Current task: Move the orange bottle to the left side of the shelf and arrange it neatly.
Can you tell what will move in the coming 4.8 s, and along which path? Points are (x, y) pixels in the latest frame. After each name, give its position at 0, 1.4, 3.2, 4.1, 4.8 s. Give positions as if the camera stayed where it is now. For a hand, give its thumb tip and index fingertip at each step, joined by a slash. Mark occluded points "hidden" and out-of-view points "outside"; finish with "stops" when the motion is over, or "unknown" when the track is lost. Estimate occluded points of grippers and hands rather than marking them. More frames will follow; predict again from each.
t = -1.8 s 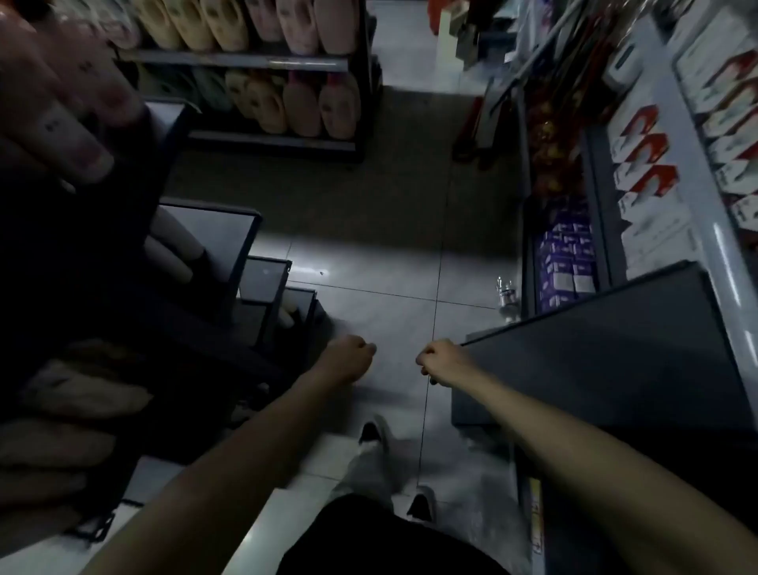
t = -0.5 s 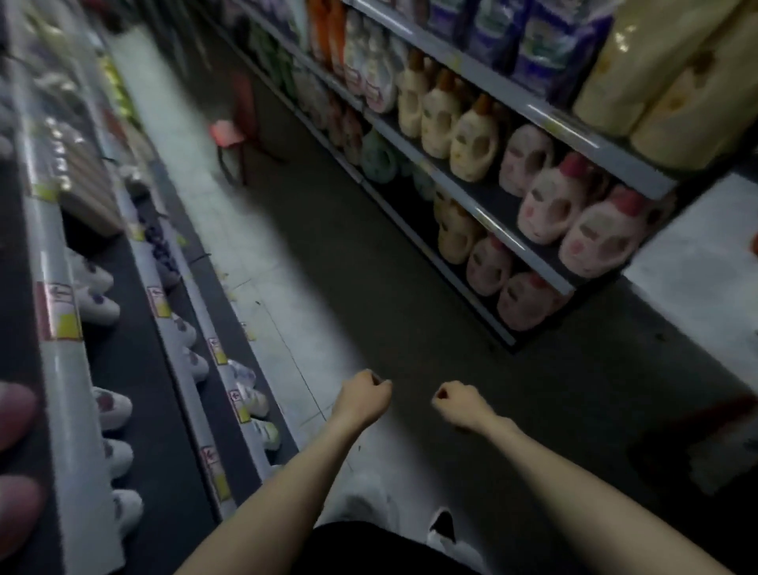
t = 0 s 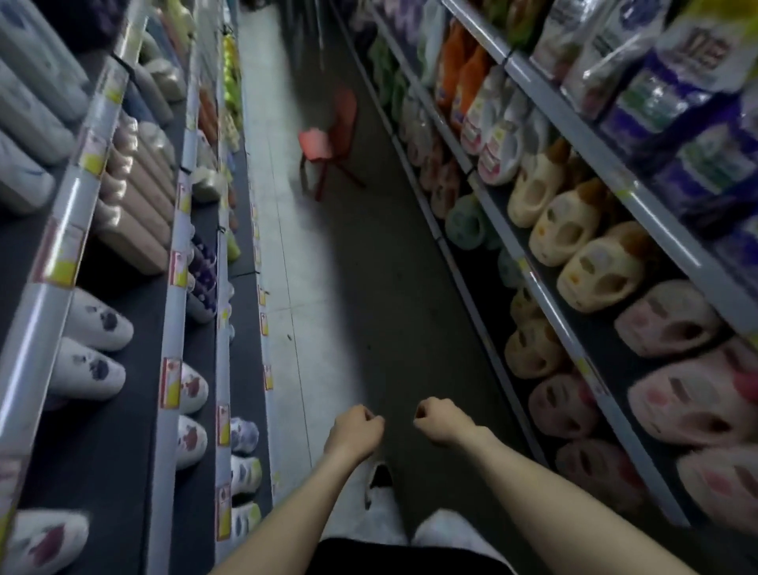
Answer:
left hand: (377, 420)/(375, 432) (278, 96)/(280, 107) (206, 36)/(213, 45) (242, 131)/(243, 135) (244, 88)/(246, 92)
right hand: (417, 421)/(419, 421) (300, 80)/(304, 87) (219, 36)/(221, 29) (250, 132)/(248, 137) (252, 91)/(251, 96)

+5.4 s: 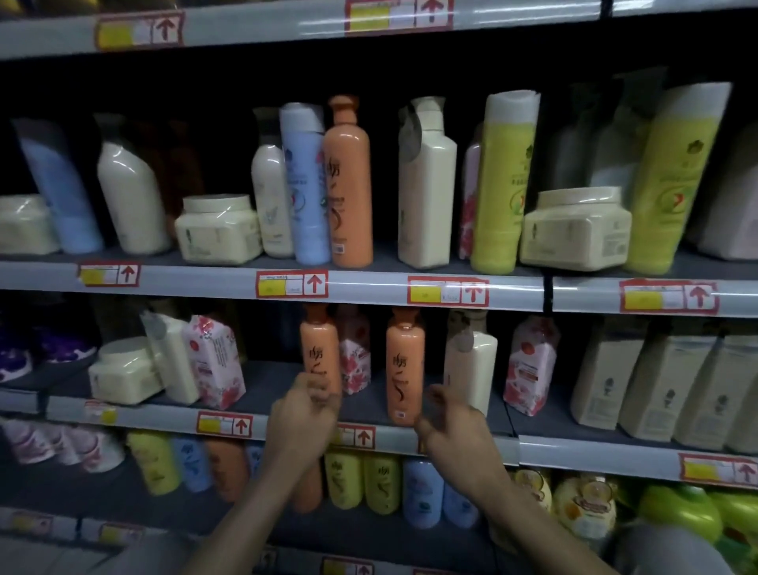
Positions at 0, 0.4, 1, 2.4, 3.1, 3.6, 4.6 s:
orange pump bottle: (321, 353) (321, 359) (280, 358) (258, 356) stops
orange pump bottle: (405, 368) (404, 364) (314, 357) (294, 361) stops
pink floral bottle: (354, 353) (354, 353) (354, 353) (349, 348) (371, 349) stops
cream pump bottle with round tag: (470, 365) (470, 365) (470, 365) (470, 365) (470, 365) (468, 368) (347, 365)
left hand: (334, 396)/(329, 390) (337, 387)/(309, 356) (288, 379)/(275, 361) (353, 382)/(341, 353) (376, 371)/(367, 359) (369, 378)/(350, 368) (346, 386)/(339, 369)
right hand: (417, 418)/(423, 399) (396, 396)/(413, 371) (303, 385)/(326, 362) (396, 408)/(405, 374) (396, 387)/(410, 352) (459, 395)/(481, 420) (357, 386)/(371, 357)

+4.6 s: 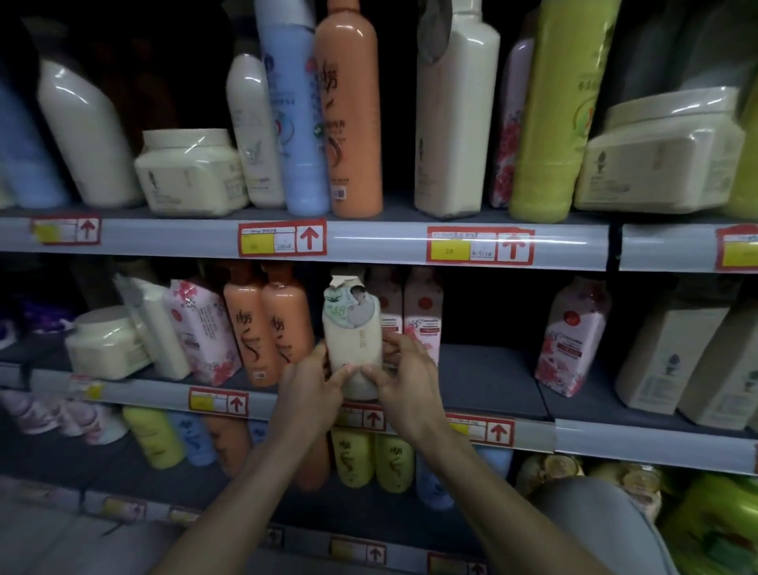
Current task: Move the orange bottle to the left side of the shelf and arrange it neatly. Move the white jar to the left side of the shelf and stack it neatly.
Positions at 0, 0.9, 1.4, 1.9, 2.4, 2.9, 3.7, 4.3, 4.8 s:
pink floral bottle: (572, 338) (572, 338) (574, 330) (494, 328) (466, 318) (470, 328) stops
left hand: (352, 362)/(344, 343) (484, 386)/(495, 370) (560, 383)/(549, 351) (483, 384)/(495, 341) (449, 370)/(460, 354) (417, 364)/(420, 347) (339, 161)/(341, 136) (321, 135)/(295, 133) (315, 148)/(274, 129)
right hand: (365, 363)/(381, 329) (536, 397)/(547, 380) (561, 381)/(560, 373) (488, 370)/(485, 367) (447, 359)/(458, 359) (447, 372)/(449, 357) (518, 184)/(507, 170) (318, 142)/(370, 132) (331, 165)/(380, 143)

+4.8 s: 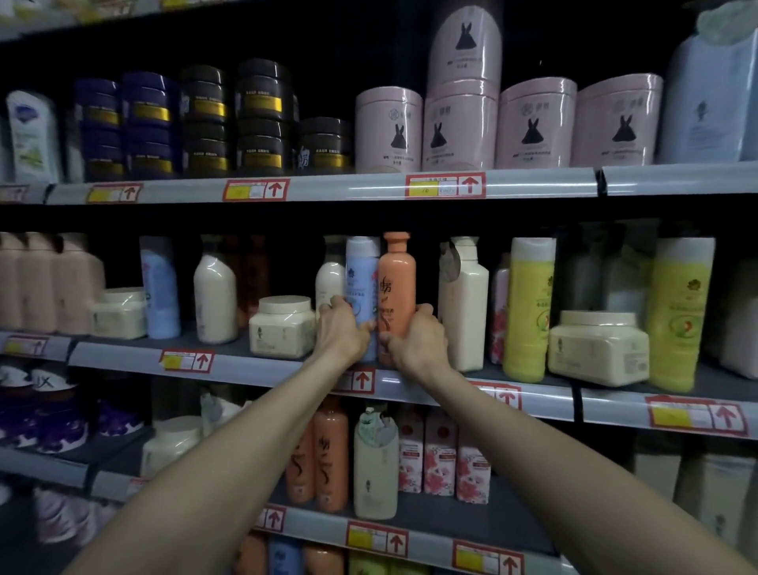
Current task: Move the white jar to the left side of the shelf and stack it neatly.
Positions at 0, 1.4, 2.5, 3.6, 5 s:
light blue bottle: (362, 293) (449, 466) (429, 451) stops
white rounded pump bottle: (216, 296) (216, 296) (216, 296) (208, 291) (226, 268)
white square jar: (282, 327) (282, 327) (282, 327) (283, 325) (260, 329)
left hand: (372, 320)/(345, 305) (442, 504)/(426, 455) (342, 422)/(345, 404) (216, 324)/(192, 317) (207, 319)/(215, 309)
right hand: (382, 333)/(414, 319) (454, 504)/(456, 467) (397, 471)/(390, 478) (280, 333)/(293, 332) (255, 330)/(276, 327)

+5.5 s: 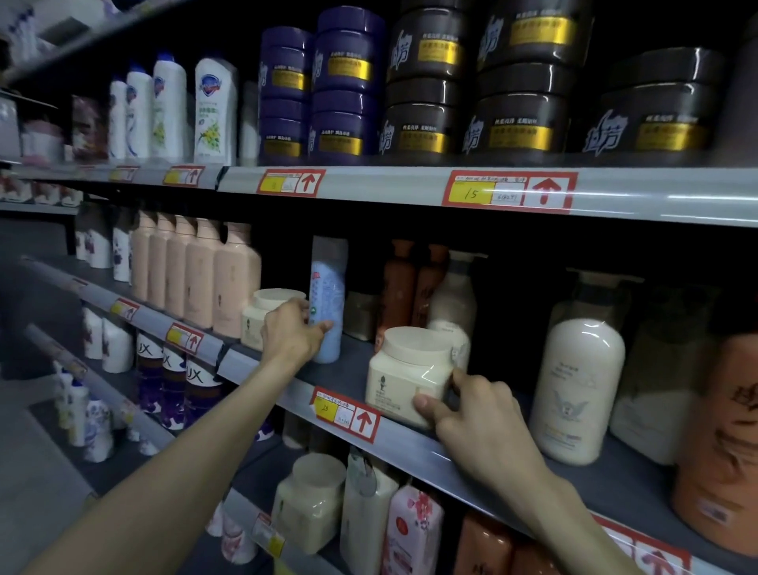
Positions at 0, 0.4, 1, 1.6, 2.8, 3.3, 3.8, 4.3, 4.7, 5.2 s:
white square jar: (410, 376) (407, 375) (328, 345) (316, 337) hidden hidden hidden (308, 342) stops
light blue bottle: (327, 299) (385, 297) stops
white square jar: hidden hidden hidden hidden hidden hidden hidden outside (393, 395) (293, 279)
left hand: (331, 321)/(309, 308) (379, 330)/(362, 315) (304, 358)/(304, 345) (285, 350)/(293, 334) outside outside unknown
right hand: (419, 393)/(442, 385) (415, 393)/(435, 388) (326, 360)/(350, 365) (319, 357)/(338, 363) unknown

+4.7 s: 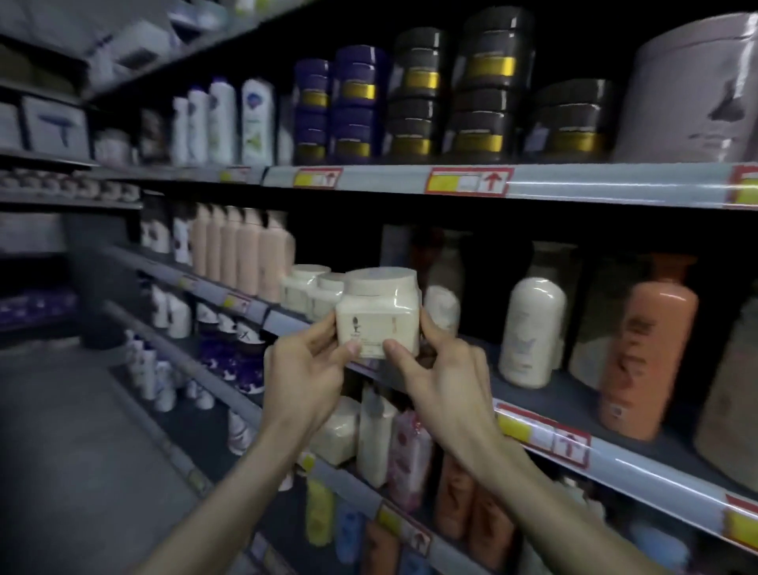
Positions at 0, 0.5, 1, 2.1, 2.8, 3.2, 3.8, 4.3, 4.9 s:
white square jar: (378, 313) (320, 252) (308, 250) stops
white square jar: (338, 429) (338, 429) (338, 429) (338, 429) (338, 429) (338, 429) (333, 428) (307, 435) (326, 272)
left hand: (356, 345)/(345, 307) (299, 271)/(301, 250) (290, 262)/(287, 254) (317, 304)/(291, 290) (319, 272)/(293, 268) (299, 281)/(270, 271) (312, 432)/(319, 414) (292, 431)/(295, 412) (300, 274)/(303, 248)
right hand: (390, 340)/(413, 299) (326, 276)/(339, 265) (313, 272)/(334, 250) (338, 304)/(359, 288) (331, 307)/(359, 297) (341, 321)/(347, 309) (314, 457)/(330, 435) (300, 464)/(307, 450) (316, 300)/(331, 286)

